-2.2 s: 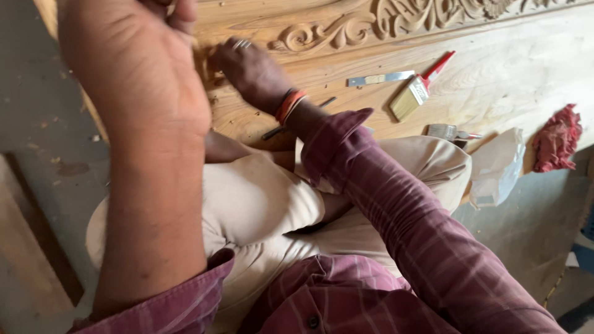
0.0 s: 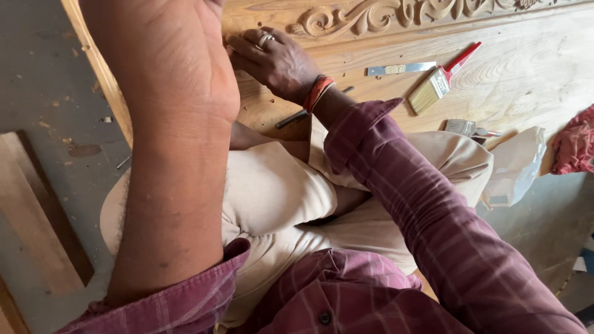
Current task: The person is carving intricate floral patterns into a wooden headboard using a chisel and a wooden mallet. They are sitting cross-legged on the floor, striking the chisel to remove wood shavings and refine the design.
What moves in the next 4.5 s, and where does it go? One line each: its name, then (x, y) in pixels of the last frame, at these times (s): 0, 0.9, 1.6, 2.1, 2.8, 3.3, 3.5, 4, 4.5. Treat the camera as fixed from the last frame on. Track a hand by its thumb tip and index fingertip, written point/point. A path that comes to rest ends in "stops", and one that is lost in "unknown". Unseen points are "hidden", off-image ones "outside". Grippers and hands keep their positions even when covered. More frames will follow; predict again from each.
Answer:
dark wooden mallet stick: hidden hidden hidden (487, 171) (487, 171) (487, 171) (487, 171) (462, 181) (546, 184)
flat steel chisel: (291, 119) (291, 119) (291, 119) (291, 119) (327, 112) (329, 103) (323, 98) (316, 97) (317, 35)
small maroon sandpaper piece: hidden hidden hidden (418, 70) (403, 73) (428, 81) stops
left hand: outside outside outside outside (318, 106)/(314, 110) (321, 99)/(316, 103) (321, 92)/(319, 90) (309, 107)/(303, 105) (328, 44)/(321, 43)
right hand: (254, 66)/(234, 54) (255, 61)/(239, 45) (302, 56)/(293, 35) (432, 74)/(425, 76) (412, 75)/(415, 67) (508, 125)/(505, 110) (494, 168)/(497, 165) (438, 196)/(451, 194) (520, 189)/(522, 186)

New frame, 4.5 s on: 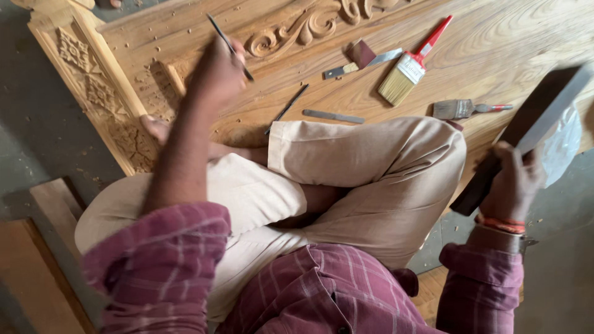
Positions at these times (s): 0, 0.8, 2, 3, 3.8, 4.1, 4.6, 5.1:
dark wooden mallet stick: (522, 137) (361, 70) (248, 47) (255, 27) (269, 20) (252, 24) (247, 30) (264, 23)
flat steel chisel: (230, 47) (203, 50) hidden (223, 37) stops
left hand: (239, 53)/(235, 53) (219, 49)/(212, 48) (225, 55)/(224, 42) (232, 43)/(228, 39) (232, 43)/(231, 41) (235, 46)/(230, 48) (238, 48)/(232, 47) (235, 42)/(233, 42)
right hand: (502, 150)/(506, 145) (350, 95)/(358, 62) (273, 65)/(244, 29) (284, 65)/(283, 13) (281, 64)/(291, 3) (278, 67)/(284, 15) (275, 64)/(268, 17) (283, 65)/(290, 8)

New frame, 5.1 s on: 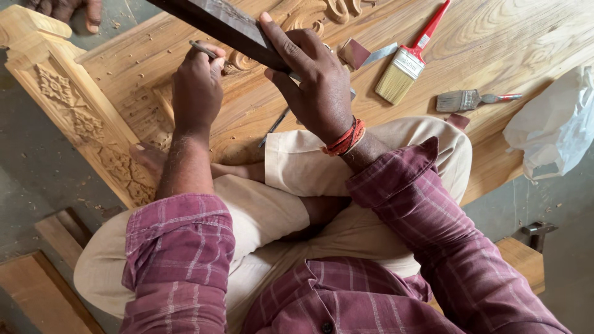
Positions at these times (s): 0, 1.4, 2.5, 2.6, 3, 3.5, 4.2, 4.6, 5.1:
dark wooden mallet stick: (241, 35) (221, 42) (206, 46) (212, 54) (228, 55) (214, 41) (259, 36) (247, 39) (296, 24)
flat steel chisel: (208, 52) hidden (193, 62) hidden hidden hidden (212, 40) (216, 42) (241, 48)
left hand: (218, 52)/(217, 52) (211, 54)/(212, 48) (207, 58)/(213, 60) (207, 55)/(212, 57) (202, 62)/(207, 61) (212, 49)/(212, 55) (219, 49)/(220, 48) (219, 47)/(224, 44) (232, 57)/(229, 51)
right hand: (269, 76)/(268, 16) (261, 72)/(246, 28) (249, 68)/(228, 30) (254, 63)/(215, 37) (254, 60)/(213, 38) (258, 66)/(236, 23) (265, 67)/(264, 7) (265, 67)/(250, 16) (297, 42)/(306, 18)

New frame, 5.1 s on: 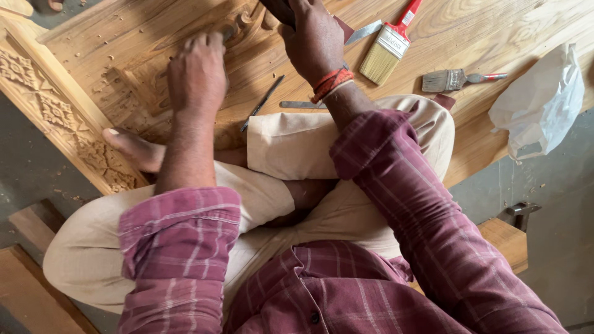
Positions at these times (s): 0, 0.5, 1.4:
flat steel chisel: (223, 35) (146, 38) (197, 34)
left hand: (214, 44)/(211, 38) (162, 44)/(158, 42) (212, 49)/(212, 44)
right hand: (280, 28)/(289, 2) (297, 39)/(296, 3) (296, 28)/outside

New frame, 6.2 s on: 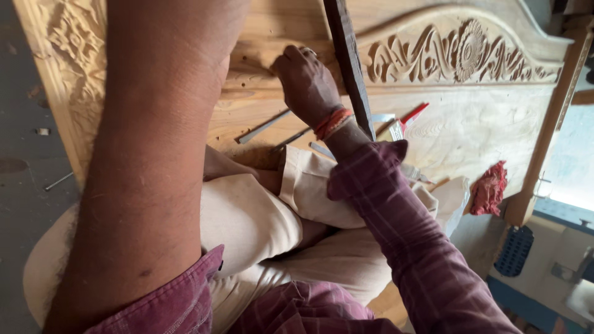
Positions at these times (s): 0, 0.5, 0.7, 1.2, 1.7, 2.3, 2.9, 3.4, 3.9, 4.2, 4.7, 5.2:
dark wooden mallet stick: (348, 60) (348, 60) (348, 60) (348, 60) (348, 60) (348, 60) (348, 60) (348, 60) (337, 82) (380, 104) (368, 127) (366, 130)
thin dark carving gouge: (293, 138) (293, 138) (293, 138) (293, 138) (293, 138) (293, 138) (293, 138) (293, 138) (293, 138) (303, 138) (326, 81) (341, 81)
small maroon sandpaper piece: hidden hidden hidden hidden (412, 110) (458, 137) (423, 270) (321, 152) (319, 159) stops
right hand: (283, 69)/(282, 72) (286, 71)/(288, 74) (277, 73)/(281, 71) (312, 89)/(308, 85) (428, 107)/(424, 108) (485, 152)/(478, 148) (456, 310)/(440, 304) (343, 157)/(342, 147) (357, 127)/(377, 109) (397, 150)/(380, 150) (381, 159)/(366, 164) (369, 158)/(358, 160)

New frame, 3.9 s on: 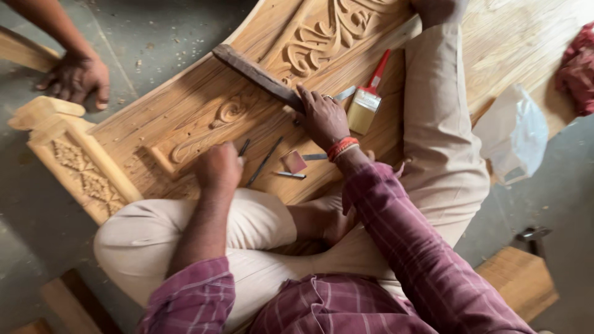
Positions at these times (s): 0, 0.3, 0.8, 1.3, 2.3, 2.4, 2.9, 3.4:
dark wooden mallet stick: (269, 83) (307, 76) (323, 99) (329, 100) (314, 106) (315, 107) (318, 107) (293, 107)
thin dark carving gouge: (265, 161) (269, 145) (217, 106) (259, 85) (265, 98) stops
left hand: (241, 156)/(231, 155) (257, 150)/(255, 151) (226, 110)/(209, 97) (244, 87)/(252, 84) (250, 97)/(256, 92) (250, 97)/(257, 93) (247, 92)/(253, 93) (238, 88)/(244, 89)
right hand: (290, 112)/(301, 84) (321, 113)/(316, 120) (330, 125)/(326, 136) (326, 129)/(324, 135) (299, 146)/(317, 127) (300, 146)/(317, 127) (303, 144)/(319, 125) (292, 148)/(309, 127)

